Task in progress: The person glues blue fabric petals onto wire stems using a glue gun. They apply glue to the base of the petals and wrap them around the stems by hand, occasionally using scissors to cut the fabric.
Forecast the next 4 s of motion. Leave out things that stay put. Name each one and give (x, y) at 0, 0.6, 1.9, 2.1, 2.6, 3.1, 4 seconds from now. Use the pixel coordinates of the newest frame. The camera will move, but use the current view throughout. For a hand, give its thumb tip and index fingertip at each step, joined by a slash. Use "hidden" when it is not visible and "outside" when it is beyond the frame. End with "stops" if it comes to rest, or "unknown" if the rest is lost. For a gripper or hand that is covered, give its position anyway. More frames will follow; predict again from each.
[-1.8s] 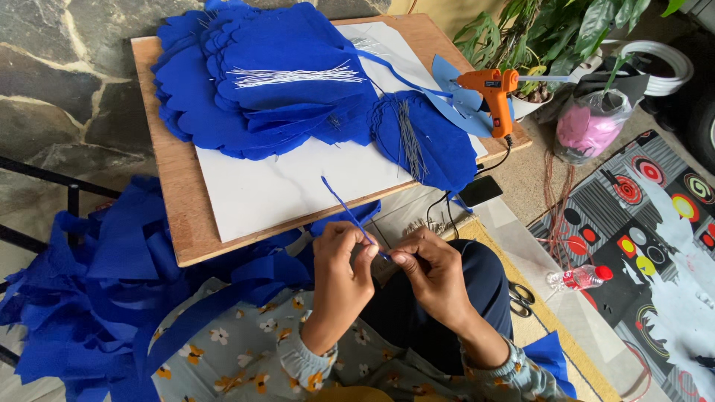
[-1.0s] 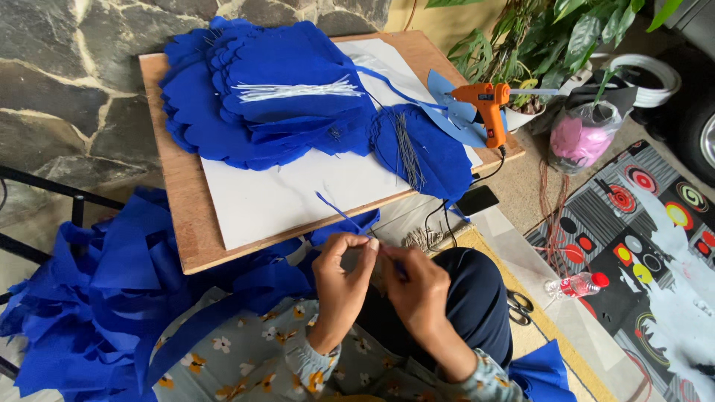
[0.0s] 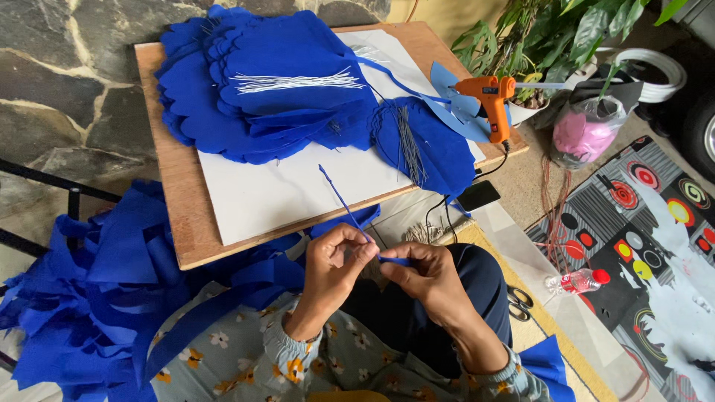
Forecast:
blue-wrapped wire stem: (347, 210) (366, 219) (376, 225) (379, 229) (427, 213) (491, 205) (501, 211)
short blue fabric strip: (395, 261) (393, 260) (410, 272) (408, 277) (447, 260) (488, 251) hidden
left hand: (377, 244)/(369, 248) (375, 236)/(370, 243) (383, 239)/(381, 220) (383, 221)/(382, 205) (432, 176)/(427, 168) (547, 151)/(538, 148) (568, 165)/(555, 150)
right hand: (379, 263)/(380, 260) (382, 264)/(377, 252) (388, 278)/(395, 281) (389, 283)/(400, 287) (429, 257)/(429, 263) (460, 254)/(467, 261) (469, 256)/(466, 254)

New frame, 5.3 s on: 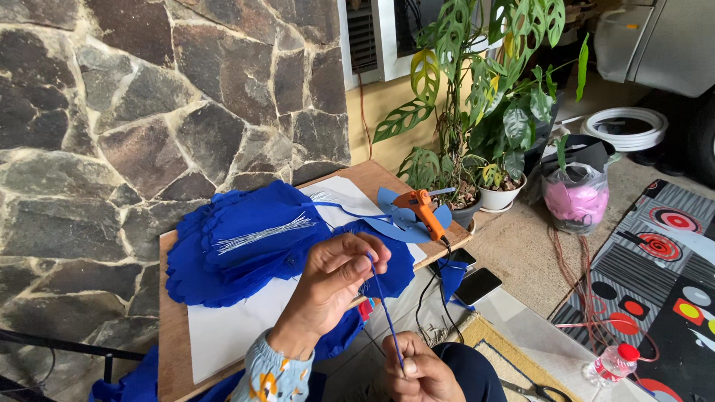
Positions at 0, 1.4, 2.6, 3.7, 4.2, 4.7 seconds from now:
blue-wrapped wire stem: (385, 310) (362, 301) (360, 306) (344, 295) (372, 306) (379, 299)
black-handled scissors: (532, 391) (532, 391) (532, 391) (532, 391) (534, 398) outside
short blue fabric strip: hidden (381, 342) (375, 349) (384, 344) (399, 352) (416, 347)
left hand: (369, 263)/(374, 261) (371, 320)/(371, 328) (368, 337)/(368, 328) (362, 330)/(362, 327) (386, 335)/(386, 332) (394, 330)/(395, 327)
right hand: (405, 366)/(403, 368) (387, 331)/(377, 334) (379, 328)/(377, 337) (527, 355)/(527, 350) outside outside/(563, 400)

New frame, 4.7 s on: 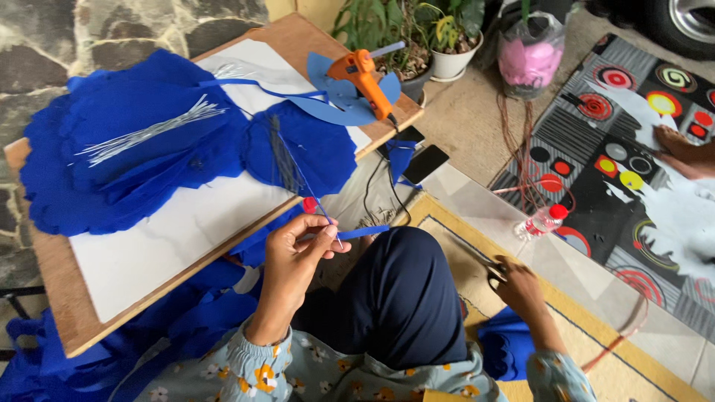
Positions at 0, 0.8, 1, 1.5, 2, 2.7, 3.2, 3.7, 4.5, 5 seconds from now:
blue-wrapped wire stem: (313, 195) (290, 205) (290, 204) (309, 198) (314, 194) (252, 190) (153, 205) (112, 227) (103, 239) (127, 259)
black-handled scissors: (486, 262) (326, 339) (330, 331) (362, 313) (372, 307) (476, 255) (465, 265) hidden hidden hidden
orange glue gun: (363, 78) (363, 78) (363, 78) (363, 78) (363, 78) (363, 78) (363, 78) (363, 72) (335, 225) (309, 268)
short blue fabric strip: (364, 232) (363, 226) (368, 229) (379, 231) (379, 226) (322, 272) stops
left hand: (334, 228)/(335, 224) (311, 238)/(310, 238) (317, 240)/(315, 241) (335, 239)/(333, 239) (339, 236)/(336, 236) (287, 220)/(287, 224) (193, 226)/(196, 225) (168, 243)/(168, 245) (153, 253)/(159, 256) (164, 268)/(180, 270)
right hand: (498, 284)/(494, 256) (371, 352)/(355, 304) (368, 345)/(356, 301) (377, 334)/(371, 294) (379, 331)/(374, 291) (470, 266)/(484, 258) (463, 209)/(464, 201) (350, 89)/(365, 86) (315, 247)/(325, 223) (293, 287)/(305, 281)

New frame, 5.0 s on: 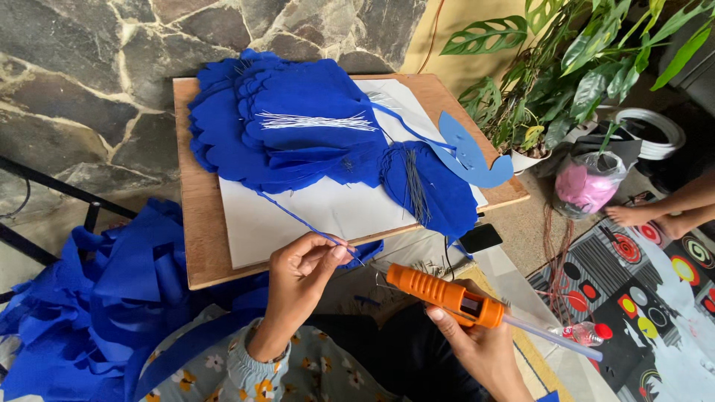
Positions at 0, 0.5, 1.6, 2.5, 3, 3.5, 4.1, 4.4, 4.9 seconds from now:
blue-wrapped wire stem: (309, 227) (315, 229) (319, 230) (322, 230) stops
left hand: (341, 248)/(344, 255) (349, 255)/(352, 258) (353, 256)/(353, 262) stops
right hand: (432, 309)/(436, 308) (427, 310)/(440, 309) (426, 312)/(437, 302) (426, 313)/(441, 303) (428, 314)/(440, 309) (430, 316)/(443, 309) (429, 317)/(445, 311) (428, 316)/(446, 309) (439, 313)/(456, 314)

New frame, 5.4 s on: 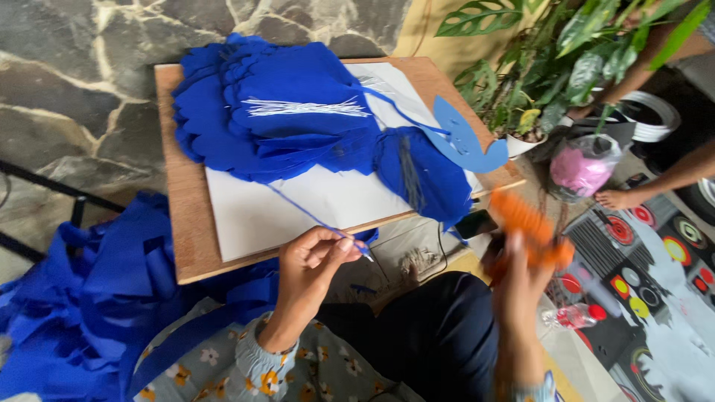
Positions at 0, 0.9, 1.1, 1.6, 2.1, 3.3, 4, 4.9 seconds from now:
blue-wrapped wire stem: (320, 221) (321, 217) (321, 220) (334, 227) (346, 229) (340, 245) (356, 228) (313, 223)
orange glue gun: (528, 232) (493, 140) stops
left hand: (351, 242)/(352, 245) (350, 236)/(348, 241) (354, 240)/(354, 244) (361, 254)/(362, 254) (367, 254)/(364, 258) (357, 251)/(352, 264) (367, 256)/(363, 260) (348, 244)/(339, 250)
right hand: (500, 236)/(491, 227) (522, 177)/(514, 185) (409, 249)/(391, 245) (375, 259)/(373, 266) (378, 262)/(378, 271) (373, 269)/(376, 256) (377, 270)/(379, 262) (372, 313)/(363, 296)

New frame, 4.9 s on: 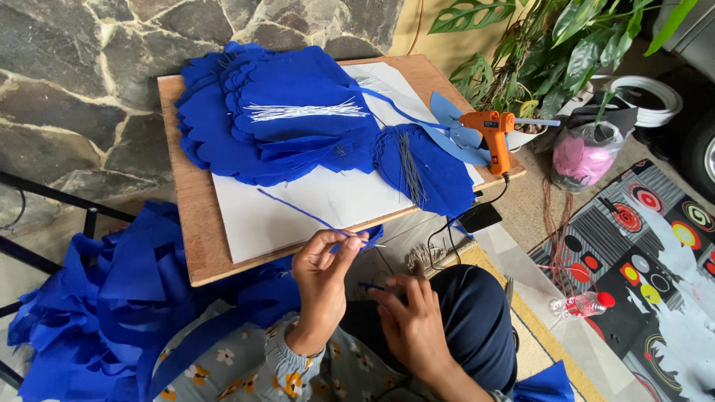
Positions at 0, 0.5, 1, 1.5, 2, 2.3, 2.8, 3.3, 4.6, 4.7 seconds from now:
blue-wrapped wire stem: (321, 221) (352, 233) (375, 236) (390, 237) (350, 229) (333, 228) (351, 225) (363, 225) (322, 228) (321, 224)
left hand: (356, 240)/(347, 246) (380, 261)/(381, 265) (391, 267)/(387, 271) (401, 276)/(394, 270) (376, 252)/(364, 253) (361, 246)/(350, 248) (375, 252)/(367, 251) (394, 259)/(385, 258) (361, 249)/(356, 252) (358, 248)/(355, 248)
right hand: (382, 307)/(373, 290) (405, 260)/(385, 270) (392, 283)/(388, 283) (395, 285)/(392, 297) (393, 274)/(394, 263) (372, 316)/(365, 309) (397, 271)/(387, 257) (391, 271)/(388, 273) (382, 318)/(381, 314) (385, 322)/(383, 317)

